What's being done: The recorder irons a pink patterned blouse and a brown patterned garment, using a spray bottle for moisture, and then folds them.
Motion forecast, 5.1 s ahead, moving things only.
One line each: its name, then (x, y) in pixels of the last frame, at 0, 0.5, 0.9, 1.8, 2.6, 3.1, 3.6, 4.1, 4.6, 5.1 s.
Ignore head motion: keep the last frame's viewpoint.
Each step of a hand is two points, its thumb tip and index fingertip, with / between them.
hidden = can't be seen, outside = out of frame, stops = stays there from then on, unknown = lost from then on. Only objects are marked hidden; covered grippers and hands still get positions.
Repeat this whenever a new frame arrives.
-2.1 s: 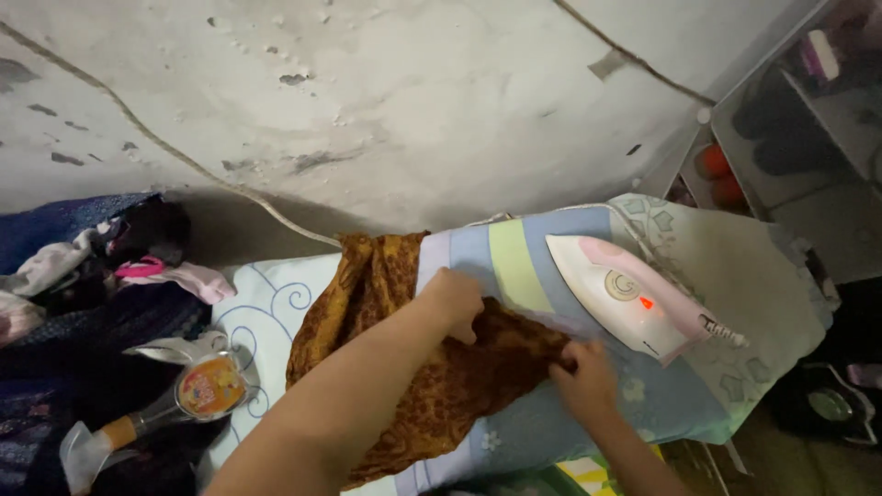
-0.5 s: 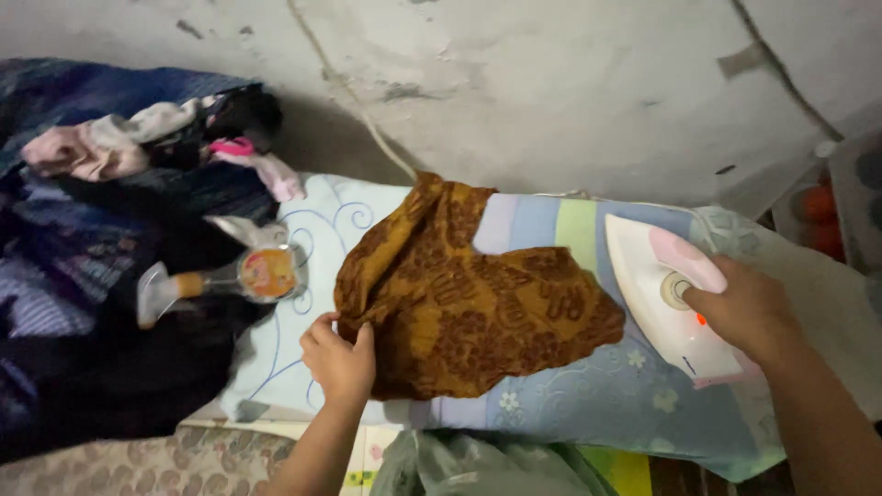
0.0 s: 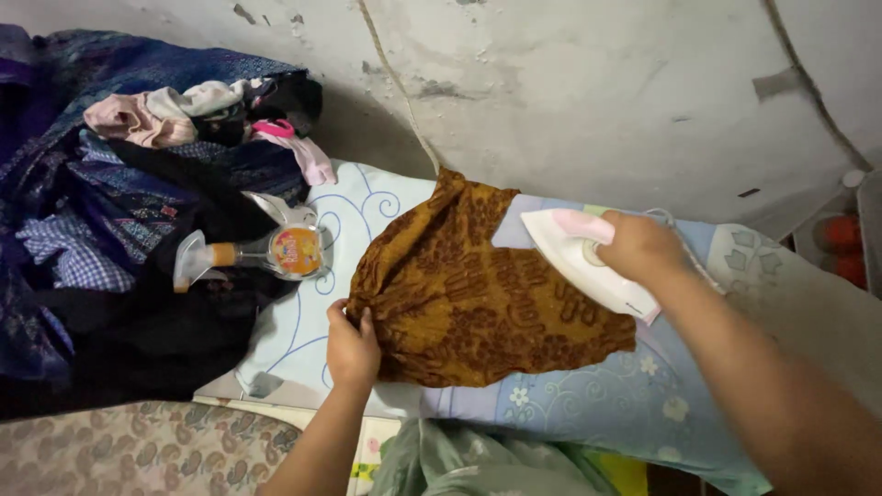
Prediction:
brown patterned shorts: (469, 296) (467, 293) (467, 287) (461, 291) (447, 305) (422, 318) (447, 298) (450, 304) stops
white and pink iron: (590, 259) (593, 271) (626, 276) (601, 268) (559, 286) (500, 303) (469, 375) (520, 374) (565, 332) (570, 309)
left hand: (367, 310)/(344, 302) (359, 309)/(340, 312) (362, 309)/(343, 312) (353, 315)/(352, 311) (362, 371)/(337, 365) (372, 393)/(345, 375) (356, 389)/(349, 374) (357, 388)/(352, 377) (360, 384)/(352, 374) (361, 381)/(353, 376)
right hand: (603, 255)/(608, 232) (605, 263)/(602, 253) (646, 265)/(645, 248) (623, 259)/(615, 247) (572, 281)/(565, 267) (514, 297)/(500, 278) (480, 374)/(468, 348) (543, 376)/(528, 359) (586, 332)/(581, 323) (581, 303)/(586, 277)

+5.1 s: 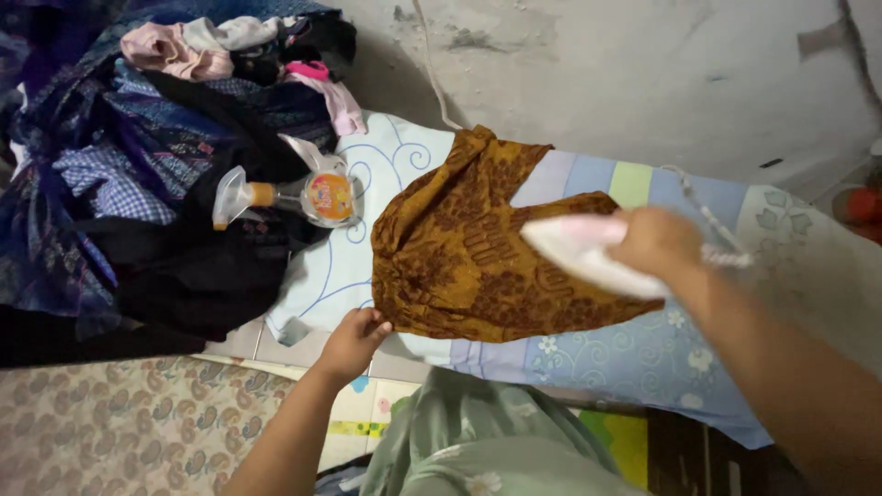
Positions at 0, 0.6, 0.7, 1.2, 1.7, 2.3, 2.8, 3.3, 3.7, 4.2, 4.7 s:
white and pink iron: (604, 252) (535, 317) (474, 315) (554, 324) (540, 328) (558, 329) (480, 309) (425, 310) (548, 285) (500, 293) (462, 340)
left hand: (389, 325)/(380, 322) (381, 327)/(381, 321) (378, 325)/(376, 315) (381, 328)/(380, 320) (375, 328)/(375, 321) (379, 324)/(379, 320) (343, 315)/(350, 320) (328, 349)/(339, 356) (288, 398)/(304, 401) (316, 382)/(332, 383) (333, 362)/(348, 360)
right hand: (610, 252)/(616, 228) (546, 317)/(537, 294) (486, 309)/(479, 291) (582, 324)/(574, 303) (568, 324)/(563, 308) (585, 321)/(579, 296) (511, 299)/(502, 275) (450, 289)/(452, 276) (560, 269)/(568, 244) (524, 270)/(524, 254) (477, 323)/(463, 301)

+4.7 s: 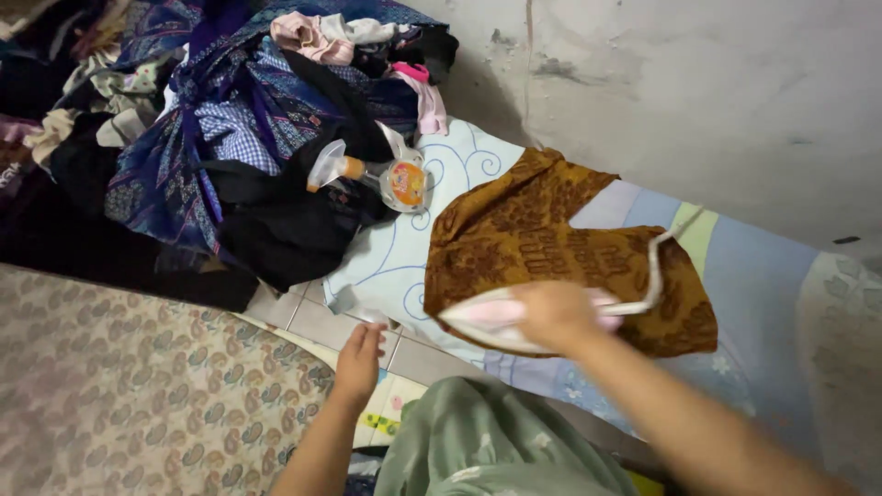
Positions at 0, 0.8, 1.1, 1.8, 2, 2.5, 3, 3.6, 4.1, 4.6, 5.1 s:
brown patterned shorts: (549, 255) (553, 254) (551, 242) (527, 296) (546, 295) (506, 263) (500, 272) (513, 253) (602, 230) (590, 296) (590, 295)
white and pink iron: (517, 320) (781, 316) (868, 338) stops
left hand: (375, 329)/(388, 332) (448, 312)/(456, 292) (443, 289)/(440, 278) (447, 374)/(445, 375) (432, 366)/(442, 368) (439, 314)/(426, 312) (439, 315)/(423, 317) (409, 290)/(403, 282) (464, 211)/(444, 197) (505, 230)/(499, 204) (494, 242)/(474, 229)
right hand: (523, 318)/(511, 296) (769, 304)/(789, 280) (722, 323)/(745, 285) (690, 320)/(680, 326) (691, 252)/(683, 242) (519, 154)/(513, 153) (502, 190)/(493, 187) (627, 172)/(638, 169) (832, 252)/(863, 251) (756, 277)/(776, 256) (722, 368)/(754, 356)

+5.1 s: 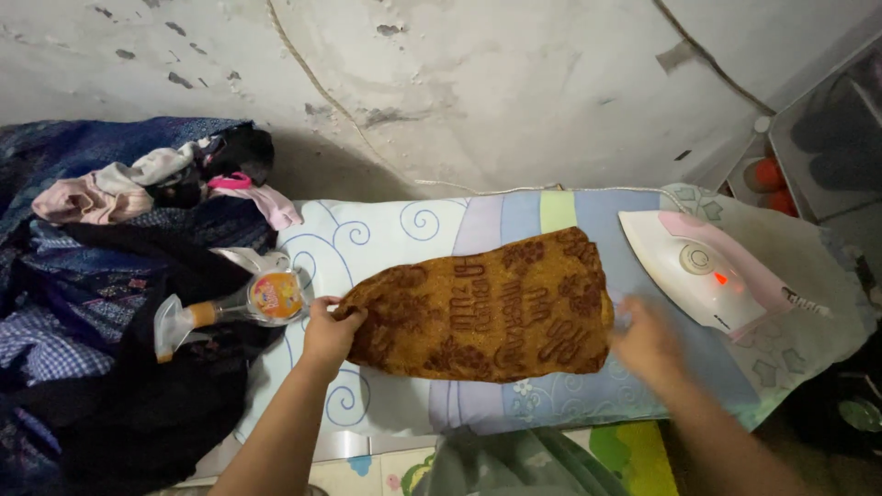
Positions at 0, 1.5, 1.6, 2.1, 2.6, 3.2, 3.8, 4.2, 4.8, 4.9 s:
brown patterned shorts: (482, 310) (464, 310) (476, 309) (473, 296) (459, 306) (443, 307) (434, 303) (442, 331) (448, 311) (440, 302)
white and pink iron: (700, 269) (530, 355) (575, 324) (446, 338) (478, 370) (454, 352) (405, 370) (388, 322) (398, 340) (408, 364)
left hand: (365, 312)/(344, 303) (361, 303)/(350, 305) (357, 302)/(348, 302) (346, 304)/(334, 296) (348, 365)/(345, 354) (330, 356)/(333, 354) stops
right hand: (606, 333)/(624, 310) (515, 333)/(540, 315) (552, 295)/(578, 289) (430, 308)/(449, 290) (478, 374)/(467, 345) (467, 352)/(456, 337) (419, 356)/(406, 341) (400, 303)/(393, 288) (411, 315)/(404, 301) (419, 346)/(409, 328)

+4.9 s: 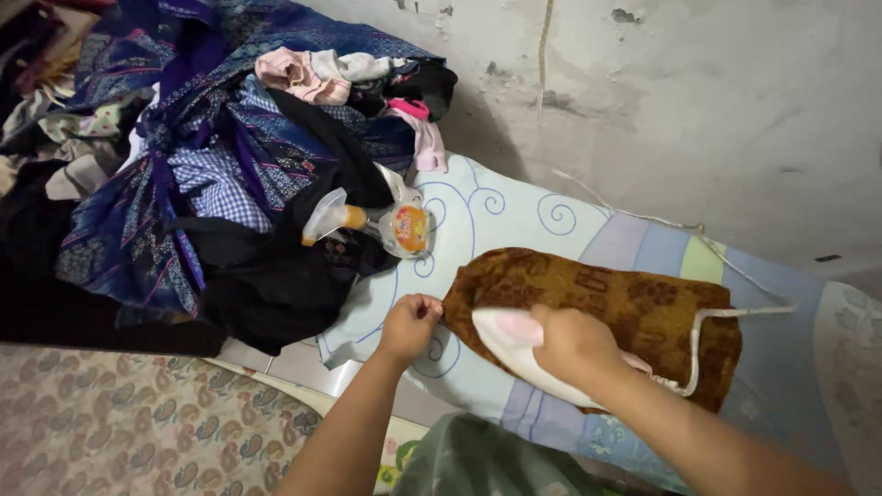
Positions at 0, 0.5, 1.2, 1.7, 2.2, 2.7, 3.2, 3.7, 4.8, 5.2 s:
brown patterned shorts: (599, 306) (600, 300) (587, 329) (665, 324) (597, 327) (736, 354) (703, 350) (703, 350) (652, 345) (638, 339)
white and pink iron: (549, 351) (558, 336) (696, 323) (840, 400) (864, 382) (845, 380) (757, 366) (597, 331) (794, 345) (707, 376)
left hand: (439, 307)/(438, 310) (438, 300)/(440, 301) (445, 302)/(434, 301) (718, 373)/(718, 360) (466, 287)/(424, 269) (653, 362)/(618, 301) (542, 348)/(535, 321) (456, 327)/(449, 312) (555, 313)/(538, 307) (529, 324)/(516, 321)
right hand: (547, 338)/(539, 316) (561, 325)/(553, 309) (715, 292)/(721, 275) (849, 380)/(868, 359) (881, 358)/outside (864, 359)/(876, 344) (757, 330)/(745, 329) (613, 277)/(636, 252) (787, 335)/(783, 273) (701, 368)/(689, 312)

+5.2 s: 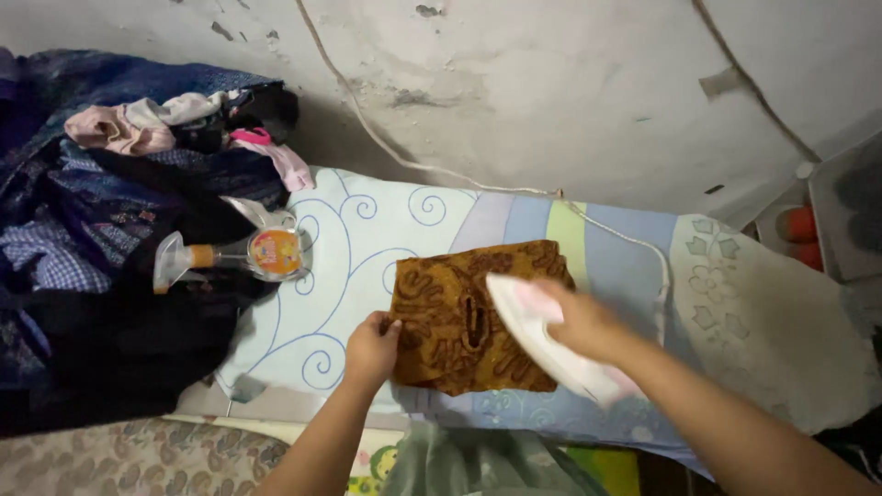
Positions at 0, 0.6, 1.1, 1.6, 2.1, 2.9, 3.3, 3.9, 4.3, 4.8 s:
brown patterned shorts: (475, 317) (533, 314) (563, 303) (537, 301) (527, 330) (550, 278) (496, 294) stops
white and pink iron: (558, 335) (667, 295) (679, 288) (525, 340) (577, 301) (695, 307) (538, 347) (533, 324) (526, 334) (509, 356)
left hand: (398, 321)/(392, 320) (487, 305)/(477, 290) (612, 355)/(614, 339) (380, 350)/(374, 343) (503, 321)/(495, 328) (550, 371)/(545, 306) (428, 352)/(401, 334) (411, 362)/(406, 359) (454, 383)/(444, 375) (364, 355)/(364, 353)
right hand: (552, 328)/(538, 279) (659, 275)/(663, 240) (675, 272)/(676, 237) (529, 334)/(503, 301) (574, 272)/(569, 237) (691, 284)/(701, 252) (534, 341)/(491, 310) (516, 309)/(493, 298) (509, 319)/(488, 293) (471, 343)/(470, 296)

